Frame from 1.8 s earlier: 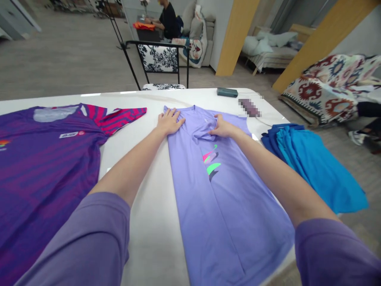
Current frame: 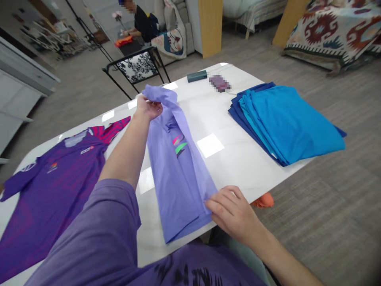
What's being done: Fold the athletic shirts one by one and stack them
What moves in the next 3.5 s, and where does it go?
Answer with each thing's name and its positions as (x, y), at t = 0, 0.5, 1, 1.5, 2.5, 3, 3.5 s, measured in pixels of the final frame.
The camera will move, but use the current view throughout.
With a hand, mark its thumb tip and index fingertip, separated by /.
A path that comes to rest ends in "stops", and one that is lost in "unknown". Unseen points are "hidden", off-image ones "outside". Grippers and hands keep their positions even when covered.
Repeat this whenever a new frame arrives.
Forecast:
lavender athletic shirt: (177, 163) (170, 169) (175, 160) (178, 163) (171, 189) outside (175, 183)
left hand: (152, 89)/(160, 99) (155, 107)/(147, 106) (172, 95)/(170, 98) (165, 125)/(161, 116) (162, 267)/(178, 246) outside (150, 166)/(145, 152)
right hand: (216, 207)/(200, 207) (198, 212)/(190, 207) (201, 200)/(196, 192) (202, 203)/(195, 193) (235, 233)/(212, 230) outside (174, 148)/(178, 134)

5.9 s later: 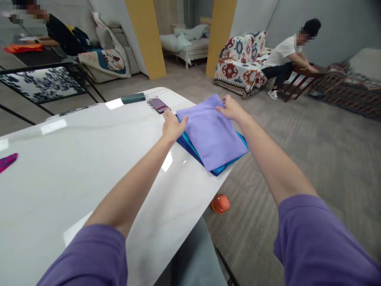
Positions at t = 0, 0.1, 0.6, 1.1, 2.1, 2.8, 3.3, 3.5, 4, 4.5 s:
lavender athletic shirt: (213, 133) (212, 137) (205, 134) stops
dark purple shirt with pink-striped sleeve: (7, 162) (7, 162) (7, 162) (7, 162) outside outside outside outside outside (45, 285)
left hand: (189, 114)/(176, 105) (195, 128)/(185, 117) (183, 221)/(179, 190) outside outside outside outside outside outside outside
right hand: (212, 103)/(218, 96) (205, 111)/(209, 103) (196, 121)/(199, 118) (67, 205)/(81, 185) (32, 187)/(60, 174) (44, 168)/(54, 153) outside outside (38, 198)/(57, 167) (93, 155)/(120, 138)

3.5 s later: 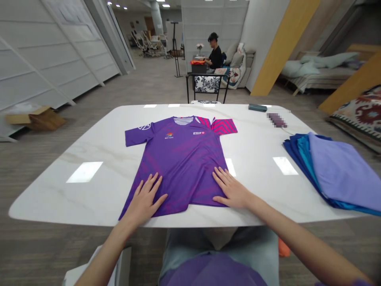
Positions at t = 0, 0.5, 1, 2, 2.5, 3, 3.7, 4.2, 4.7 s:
dark purple shirt with pink-striped sleeve: (182, 163) (193, 175) (196, 175) (195, 160) (195, 164) (194, 164) (196, 163) (219, 163) (216, 161)
left hand: (166, 195)/(164, 176) (157, 142)/(156, 136) (156, 137)/(150, 132) (172, 194)/(173, 174) (143, 132)/(131, 134) (144, 134)/(138, 135) (147, 120)/(143, 121) unknown
right hand: (214, 200)/(211, 174) (236, 139)/(236, 130) (235, 132)/(248, 129) (230, 190)/(232, 169) (145, 226)/(155, 215) (139, 227)/(148, 217) (144, 222)/(148, 219) (199, 212)/(197, 208) (215, 170)/(214, 167)

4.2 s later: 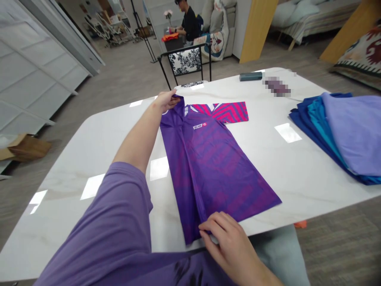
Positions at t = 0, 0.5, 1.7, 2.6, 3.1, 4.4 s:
dark purple shirt with pink-striped sleeve: (214, 165) (209, 165) (219, 167) (212, 164) (203, 170) (200, 168)
right hand: (200, 238)/(197, 231) (210, 178)/(208, 172) (196, 111)/(200, 108) (204, 128)/(204, 128) (272, 185)/(277, 185) (234, 214)/(223, 209)

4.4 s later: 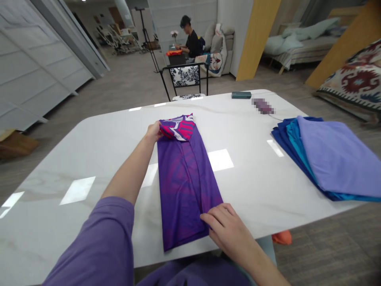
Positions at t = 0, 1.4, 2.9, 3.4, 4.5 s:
dark purple shirt with pink-striped sleeve: (186, 176) (186, 175) (185, 178) (185, 175) (179, 224)
right hand: (212, 223)/(201, 218) (207, 229)/(204, 220) (207, 238)/(207, 225) (208, 233)/(203, 220) (245, 282)/(231, 280)

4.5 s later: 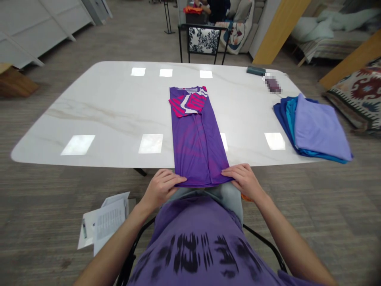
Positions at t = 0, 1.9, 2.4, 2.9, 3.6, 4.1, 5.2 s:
dark purple shirt with pink-striped sleeve: (195, 137) (194, 120) outside (336, 120) (323, 103) stops
left hand: (176, 185)/(190, 180) (181, 102)/(176, 100) unknown
right hand: (231, 178)/(222, 176) (211, 101)/(212, 98) outside (358, 102)/(378, 99) (312, 82)/(309, 84) (280, 82)/(276, 81) (282, 83)/(277, 83)

